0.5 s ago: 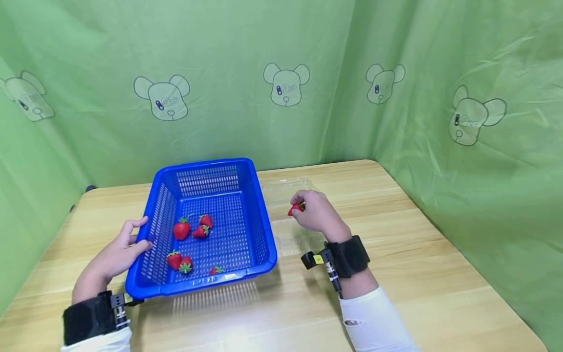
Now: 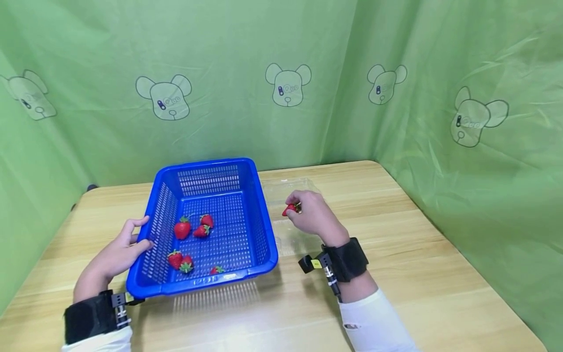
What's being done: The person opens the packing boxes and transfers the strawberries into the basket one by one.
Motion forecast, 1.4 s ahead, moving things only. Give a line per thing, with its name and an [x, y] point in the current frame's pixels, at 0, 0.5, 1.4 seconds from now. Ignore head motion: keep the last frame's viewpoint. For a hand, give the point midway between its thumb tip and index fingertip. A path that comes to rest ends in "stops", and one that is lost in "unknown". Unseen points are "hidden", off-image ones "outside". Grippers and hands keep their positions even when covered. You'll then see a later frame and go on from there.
red strawberry: [290, 209] [285, 210] [270, 213]
right hand: [300, 208] [294, 209] [280, 213]

